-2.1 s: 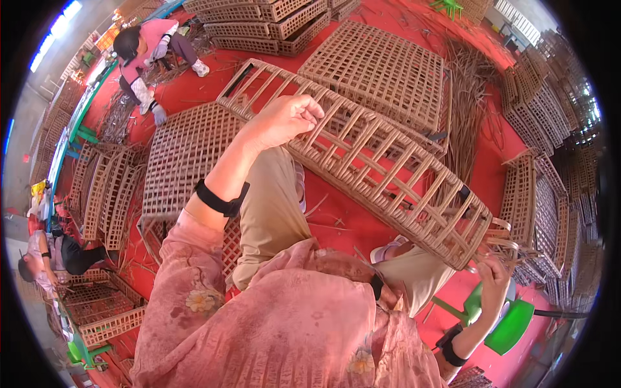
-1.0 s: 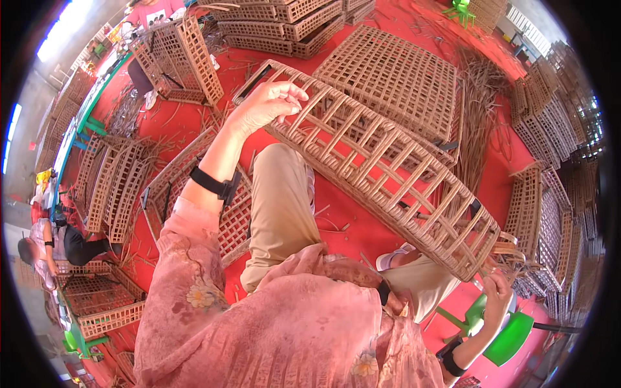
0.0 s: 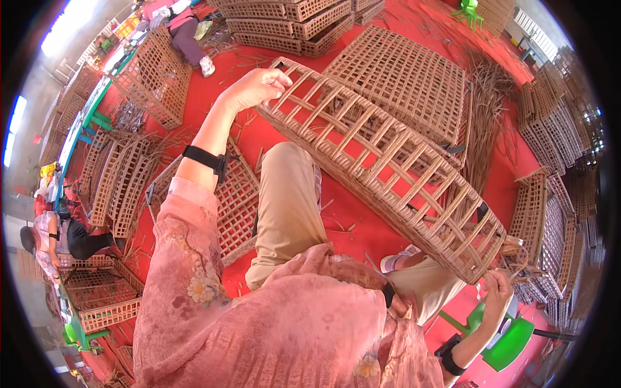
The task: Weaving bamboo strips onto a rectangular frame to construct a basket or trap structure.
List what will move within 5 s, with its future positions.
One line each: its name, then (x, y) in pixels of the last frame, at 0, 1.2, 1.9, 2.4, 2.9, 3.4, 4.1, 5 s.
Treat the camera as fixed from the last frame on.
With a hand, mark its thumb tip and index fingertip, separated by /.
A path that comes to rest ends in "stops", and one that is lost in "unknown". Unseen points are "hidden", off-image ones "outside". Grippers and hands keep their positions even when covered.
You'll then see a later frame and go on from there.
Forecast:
rectangular woven basket frame: (383, 157) (321, 133) (329, 137) (327, 134) (384, 151) (393, 170) (419, 184) (433, 196)
long flat bamboo strip: (376, 178) (257, 58) (280, 81) (277, 83) (368, 157) (372, 175) (414, 194) (424, 203)
left hand: (280, 91)/(288, 85) (240, 55)/(234, 51) (264, 82)/(260, 75) (259, 79)/(256, 76) (233, 59)/(235, 57) (194, 61)/(197, 65) (444, 265)/(469, 243) (446, 267)/(469, 263)
right hand: (488, 274)/(486, 276) (261, 62)/(264, 68) (284, 79)/(293, 86) (275, 83)/(287, 85) (253, 125)/(264, 103) (271, 144)/(272, 121) (459, 276)/(486, 266) (452, 277)/(474, 271)

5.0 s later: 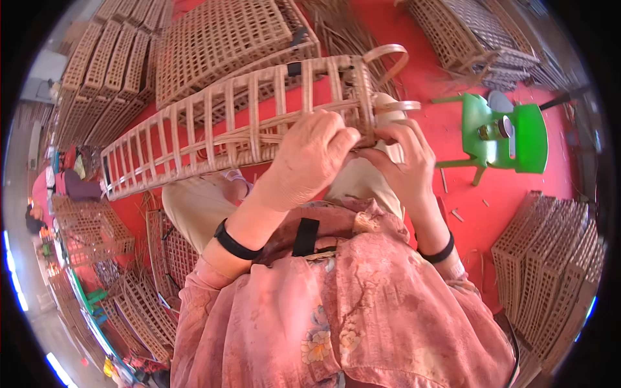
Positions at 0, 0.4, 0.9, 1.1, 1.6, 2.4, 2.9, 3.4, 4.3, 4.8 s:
rectangular woven basket frame: (243, 124) (216, 124) (198, 133) (197, 130) (189, 135) (184, 135) (190, 128) (201, 124) (216, 122) (237, 85)
long flat bamboo strip: (243, 138) (204, 152) (229, 142) (225, 143) (219, 143) (199, 145) (160, 158) (186, 147) (193, 143) (225, 86)
left hand: (341, 154)/(354, 131) (277, 159)/(270, 133) (234, 171)/(218, 149) (221, 165)/(203, 144) (206, 167)/(192, 147) (189, 166)/(181, 153) (215, 160)/(203, 132) (251, 147)/(247, 127) (251, 143)/(255, 121) (322, 67)/(330, 49)
right hand: (360, 157)/(374, 131) (304, 157)/(292, 131) (297, 155)/(289, 132) (297, 151)/(284, 117) (239, 164)/(227, 137) (208, 152)/(199, 146) (262, 148)/(243, 127) (277, 139)/(265, 123) (317, 132)/(305, 112) (386, 57)/(369, 37)

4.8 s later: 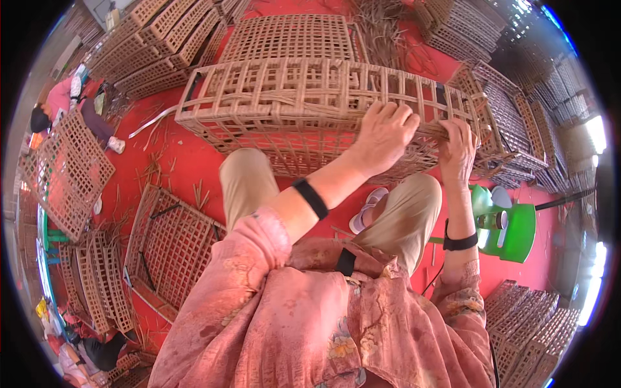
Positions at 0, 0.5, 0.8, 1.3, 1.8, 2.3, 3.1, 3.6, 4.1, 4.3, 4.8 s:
rectangular woven basket frame: (325, 112) (358, 129) (356, 131) (348, 129) (339, 130) (330, 128) (313, 130) (317, 129) stops
long flat bamboo strip: (325, 109) (357, 135) (349, 141) (338, 144) (337, 135) (329, 135) (288, 139) (268, 132) (243, 130) (238, 131) (240, 125)
left hand: (403, 132)/(414, 121) (329, 128)/(328, 117) (332, 152)/(325, 129) (326, 158)/(327, 135) (324, 154)/(324, 133) (320, 166)/(318, 145) (261, 157)/(248, 136) (231, 139)/(228, 131) (202, 130)/(196, 126) (203, 131)/(200, 127) (206, 139)/(205, 140)
right hand: (444, 142)/(442, 123) (458, 164)/(460, 141) (375, 159)/(381, 138) (352, 160)/(354, 141) (348, 156)/(349, 142) (339, 160)/(337, 148) (308, 158)/(313, 135) (293, 157)/(289, 136) (280, 154)/(277, 132) (276, 156)/(274, 134) (273, 156)/(276, 137)

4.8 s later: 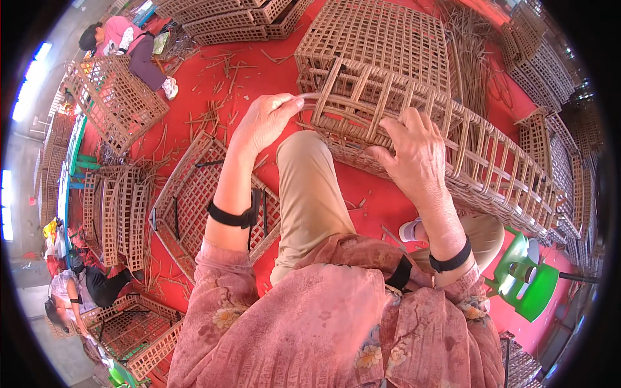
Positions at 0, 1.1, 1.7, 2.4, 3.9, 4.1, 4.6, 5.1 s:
rectangular woven basket frame: (437, 138) (435, 139) (446, 149) (430, 145) (427, 160) (421, 155) (372, 133) (415, 149)
long flat bamboo strip: (349, 105) (361, 105) (394, 119) (350, 100) (433, 173) (428, 167) (424, 158) (488, 214)
left hand: (302, 107)/(298, 107) (285, 107)/(276, 97) (347, 145)/(362, 126) (305, 117)/(317, 100) (306, 133)/(325, 105) (284, 129)/(297, 111) (231, 101)/(239, 83) (471, 191)/(486, 185)
right hand: (377, 150)/(389, 133) (374, 153)/(384, 140) (404, 153)/(404, 145) (362, 137)/(365, 118) (340, 156)/(346, 144) (321, 149)/(332, 136) (473, 248)/(466, 250) (483, 204)/(488, 190)

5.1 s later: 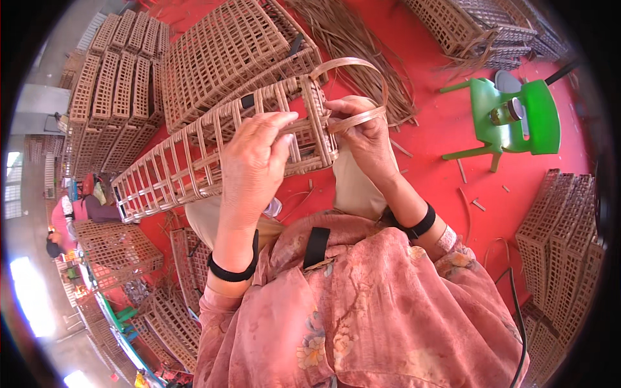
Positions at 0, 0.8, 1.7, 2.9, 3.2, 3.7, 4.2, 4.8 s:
rectangular woven basket frame: (228, 150) (264, 130) (206, 169) (222, 172) (231, 163) (202, 174) stops
long flat bamboo strip: (354, 119) (347, 125) (190, 185) (287, 148) (340, 151) (443, 104) (299, 195) (350, 191)
left hand: (286, 134)/(292, 115) (285, 133)/(286, 105) (165, 161)/(165, 157) (103, 190)/(112, 196) (109, 194)/(108, 190) (157, 200)/(162, 188) (293, 232)/(277, 205) (288, 231)/(285, 222)
right hand: (336, 119)/(329, 101) (328, 114)/(319, 108) (302, 130)/(297, 121) (306, 143)/(308, 132) (348, 157)/(344, 173) unknown

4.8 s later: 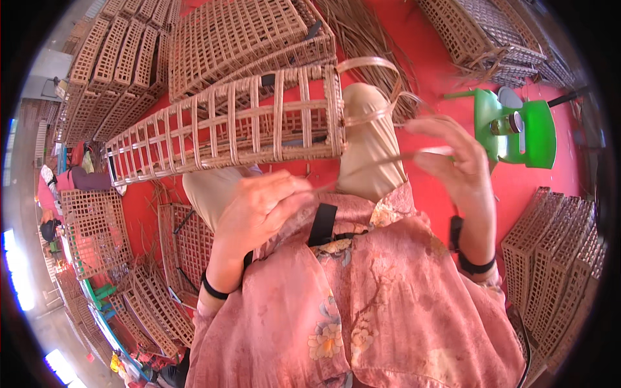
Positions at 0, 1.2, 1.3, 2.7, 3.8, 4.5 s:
rectangular woven basket frame: (233, 124) (217, 127) (217, 128) (208, 136) stops
long flat bamboo strip: (374, 165) (346, 137) (346, 137) (291, 131) (261, 133) (263, 130)
left hand: (304, 201)/(301, 192) (297, 133)/(298, 122) (298, 133)/(299, 123) (226, 133)/(224, 126) (191, 144)/(191, 135) (201, 136)/(197, 137)
right hand: (420, 159)/(417, 130) (381, 145)/(392, 151) (382, 146)/(393, 151) (361, 133)/(369, 132) (348, 123)/(353, 119) (354, 122)/(358, 120)

